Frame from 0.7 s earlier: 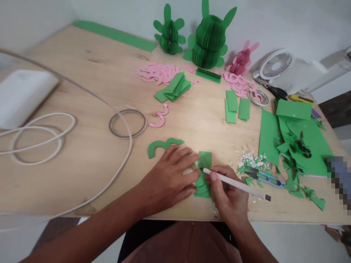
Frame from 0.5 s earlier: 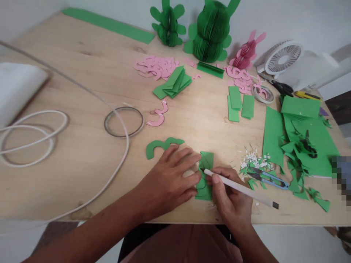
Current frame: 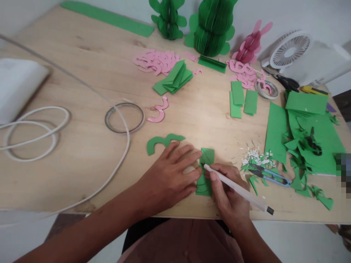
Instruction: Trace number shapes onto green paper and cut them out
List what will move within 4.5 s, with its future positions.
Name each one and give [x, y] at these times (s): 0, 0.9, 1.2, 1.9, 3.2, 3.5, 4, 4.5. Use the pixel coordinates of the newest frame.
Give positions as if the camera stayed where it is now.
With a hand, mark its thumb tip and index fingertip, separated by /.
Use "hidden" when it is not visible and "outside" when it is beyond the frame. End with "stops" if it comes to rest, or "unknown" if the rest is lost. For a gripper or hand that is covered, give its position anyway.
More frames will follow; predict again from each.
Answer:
white pen: [239, 189] [237, 187] [240, 186] [239, 184] [240, 176] stops
left hand: [197, 183]/[198, 177] [190, 190]/[198, 177] [189, 190]/[196, 175] [194, 187]/[196, 177] [196, 182]/[198, 175] stops
right hand: [213, 175]/[209, 170] [214, 175]/[208, 172] [214, 174]/[210, 171] [213, 174]/[211, 169] [213, 167]/[210, 170] stops

